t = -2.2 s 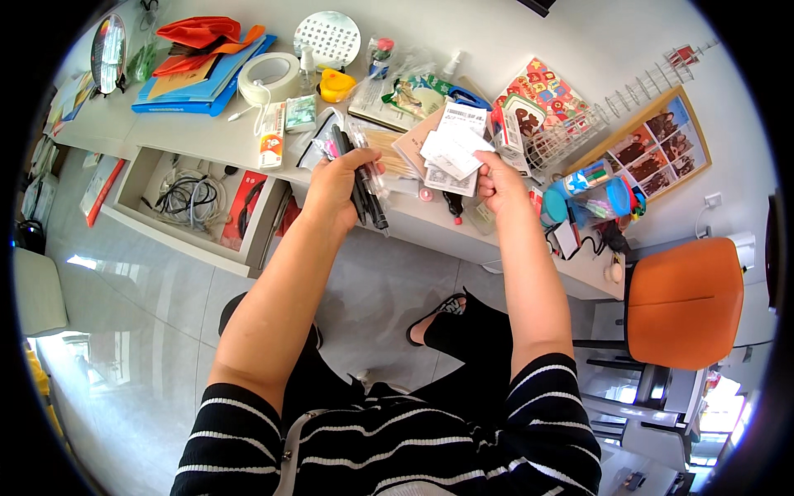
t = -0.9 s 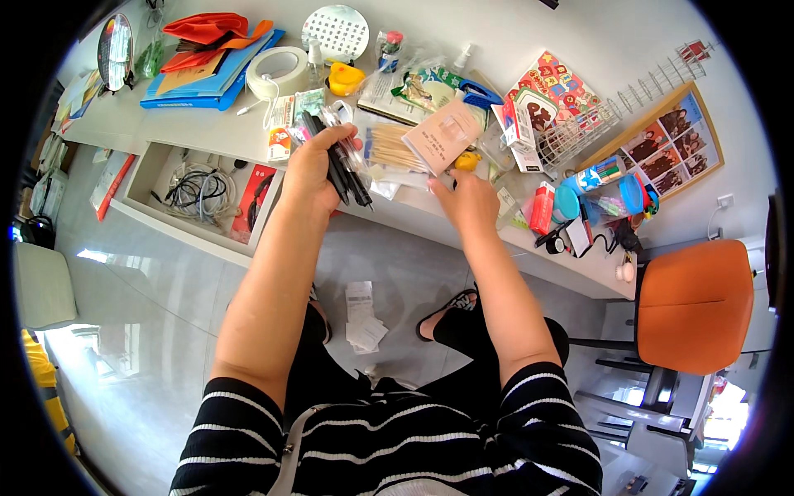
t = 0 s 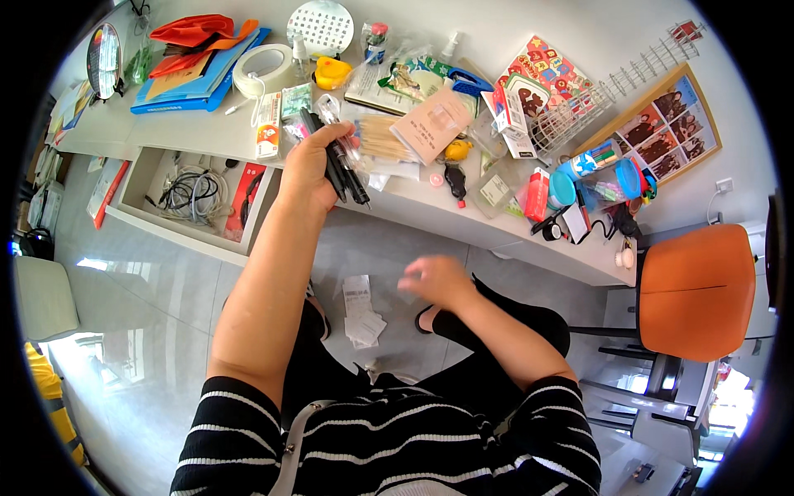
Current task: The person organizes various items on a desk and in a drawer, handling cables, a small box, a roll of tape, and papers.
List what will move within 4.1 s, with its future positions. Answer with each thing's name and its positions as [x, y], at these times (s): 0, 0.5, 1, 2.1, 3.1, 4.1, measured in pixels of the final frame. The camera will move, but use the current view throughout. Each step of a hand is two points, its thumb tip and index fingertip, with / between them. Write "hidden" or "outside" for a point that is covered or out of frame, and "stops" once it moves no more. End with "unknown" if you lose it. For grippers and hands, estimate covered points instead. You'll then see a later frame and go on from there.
bunch of pens: [337, 159] [338, 158] [335, 156] [210, 208] [230, 195] [236, 201]
small pink round container: [435, 180] [435, 180] [372, 189] [250, 209] [270, 195] [235, 222]
left hand: [345, 126]/[348, 128] [346, 126]/[348, 128] [342, 122]/[343, 126] [216, 182]/[213, 184] [243, 192]/[227, 191] [237, 181]/[238, 191]
right hand: [404, 286]/[409, 273] [443, 177]/[441, 177] [380, 190]/[382, 194] [254, 170]/[246, 197] [284, 150]/[263, 180] [232, 171]/[239, 197]

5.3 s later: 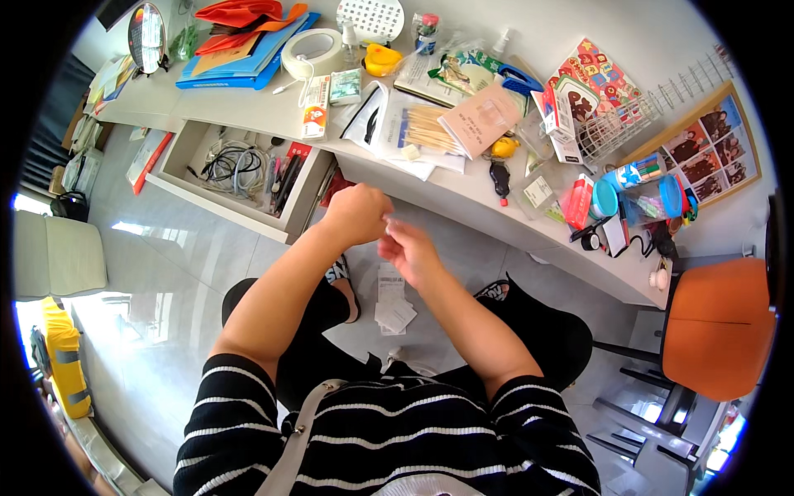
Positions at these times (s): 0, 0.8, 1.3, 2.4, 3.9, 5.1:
small pink round container: [387, 223] [425, 264] [428, 301] stops
clear plastic box with label: [540, 191] [540, 191] [536, 188] [459, 195] hidden [280, 178]
small black round jar with white label: [589, 242] [589, 242] [589, 242] [589, 242] [589, 242] [523, 229]
left hand: [380, 213]/[381, 206] [437, 258]/[430, 253] [451, 276]/[448, 259] [475, 212]/[473, 209] [254, 175]/[250, 177] [525, 251]/[538, 217]
right hand: [392, 222]/[383, 222] [426, 274]/[432, 270] [519, 192]/[549, 185] [461, 262]/[471, 224] [452, 284]/[460, 249] [537, 249]/[540, 223]

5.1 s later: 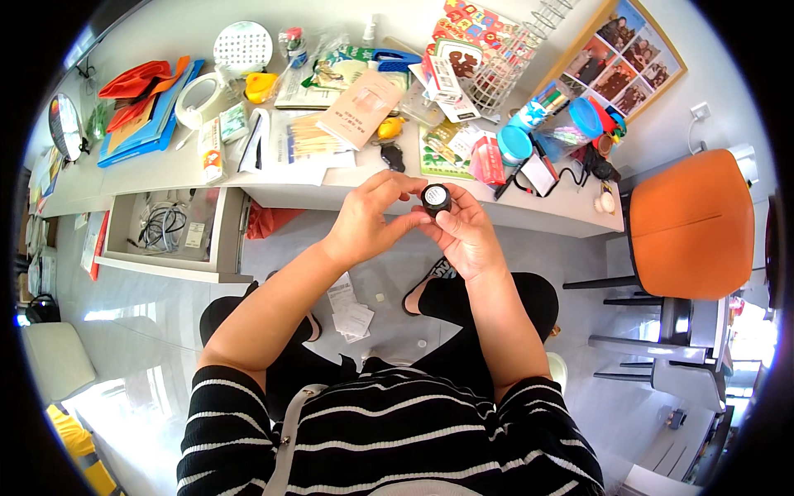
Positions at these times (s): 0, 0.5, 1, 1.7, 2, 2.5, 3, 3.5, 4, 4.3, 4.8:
small black round jar with white label: [435, 198] [405, 222] [429, 182] [406, 190] [403, 188] [405, 185] [407, 193] [384, 187] [379, 172] [371, 178] [335, 267]
left hand: [426, 218]/[425, 182] [398, 238]/[402, 205] [408, 194]/[401, 181] [396, 206]/[396, 178] [391, 203]/[393, 169] [396, 201]/[396, 165] [399, 203]/[398, 174] [378, 183]/[386, 170] [360, 168]/[372, 161] [337, 171]/[358, 175] [317, 238]/[315, 249]
right hand: [439, 213]/[438, 186] [419, 216]/[404, 218] [436, 146]/[426, 153] [423, 184]/[409, 167] [404, 200]/[409, 166] [406, 196]/[412, 168] [416, 184]/[412, 173] [471, 166]/[471, 163] [528, 164]/[541, 149] [372, 286]/[364, 281] [354, 323]/[349, 316]

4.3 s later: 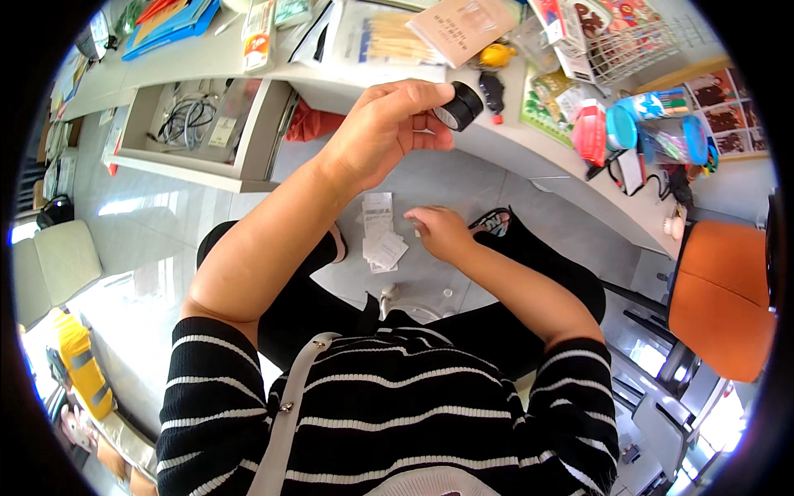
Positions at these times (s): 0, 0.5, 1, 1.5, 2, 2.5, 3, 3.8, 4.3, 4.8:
stack of white paper slips: [383, 246] [383, 246] [380, 253] [409, 268] stops
small black round jar with white label: [458, 107] [379, 174] [400, 164] [419, 160] [461, 216] [426, 143] [441, 159] [438, 200] [462, 193] [456, 206]
white barcode shipping label: [377, 211] [379, 217] [379, 221] [396, 236] [461, 308] [439, 220] [464, 242] [453, 207] [515, 211] [491, 245]
left hand: [435, 86]/[457, 100] [378, 162]/[371, 174] [411, 150]/[382, 171] [424, 130]/[411, 165] [464, 194]/[468, 210] [407, 108]/[442, 142] [424, 146]/[438, 153] [439, 219]/[433, 190] [459, 224]/[466, 180] [454, 233]/[453, 183]
right hand: [419, 226]/[412, 218] [383, 253]/[379, 244] [390, 257]/[390, 256] [426, 250]/[418, 246] [530, 222]/[513, 198] [496, 181]/[486, 170] [472, 220]/[462, 206] [455, 220]/[456, 191] [537, 180]/[516, 157] [490, 204]/[477, 192]

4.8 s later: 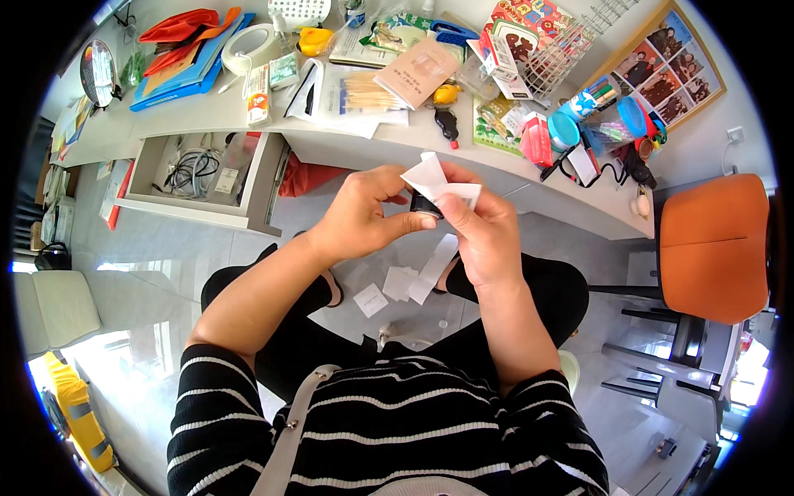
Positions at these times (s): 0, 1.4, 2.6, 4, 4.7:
small black round jar with white label: [426, 206] [425, 202] [419, 183] [410, 219] [408, 178]
white barcode shipping label: [437, 182] [454, 198] [445, 195] [429, 209] [413, 182]
left hand: [428, 227]/[421, 189] [424, 227]/[427, 191] [418, 181]/[428, 187] [417, 235]/[411, 208] [400, 174]/[421, 186]
right hand: [448, 191]/[437, 187] [481, 176]/[477, 164] [436, 198]/[442, 185] [422, 204]/[421, 197] [417, 195]/[418, 183]

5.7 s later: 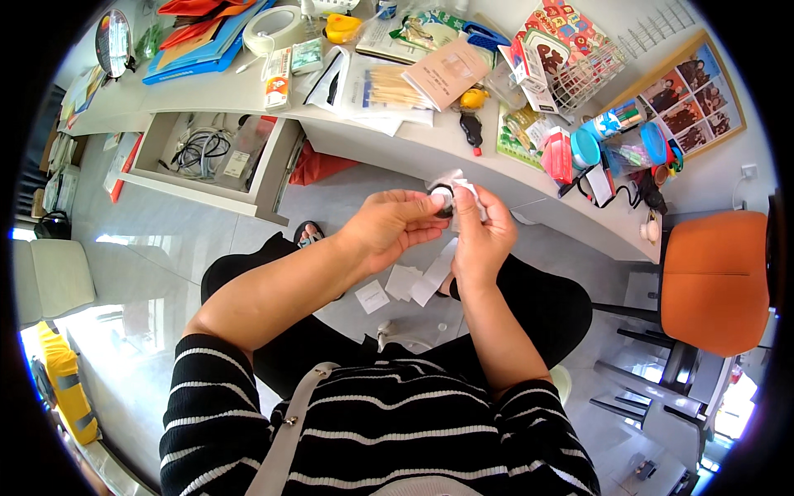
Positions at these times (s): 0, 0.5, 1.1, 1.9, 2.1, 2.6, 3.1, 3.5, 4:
small black round jar with white label: [442, 200] [428, 167] [411, 166] [470, 149] [468, 144] [473, 137] [506, 148] [504, 176] [492, 187]
white barcode shipping label: [462, 196] [418, 239] [392, 271] [370, 298] stops
left hand: [438, 197]/[441, 203] [424, 168]/[418, 164] [411, 162]/[405, 166] [417, 23]/[409, 24] [394, 21]/[390, 20] [470, 104]/[461, 88] [516, 151]/[507, 151] [511, 181]/[506, 179] [502, 192]/[492, 191]
right hand: [466, 190]/[466, 181] [427, 215]/[426, 227] [401, 244]/[408, 231] [460, 163]/[480, 140] [459, 156]/[477, 136] [462, 149]/[488, 135] [499, 169]/[527, 142] [527, 197]/[545, 166] [590, 185]/[597, 185]

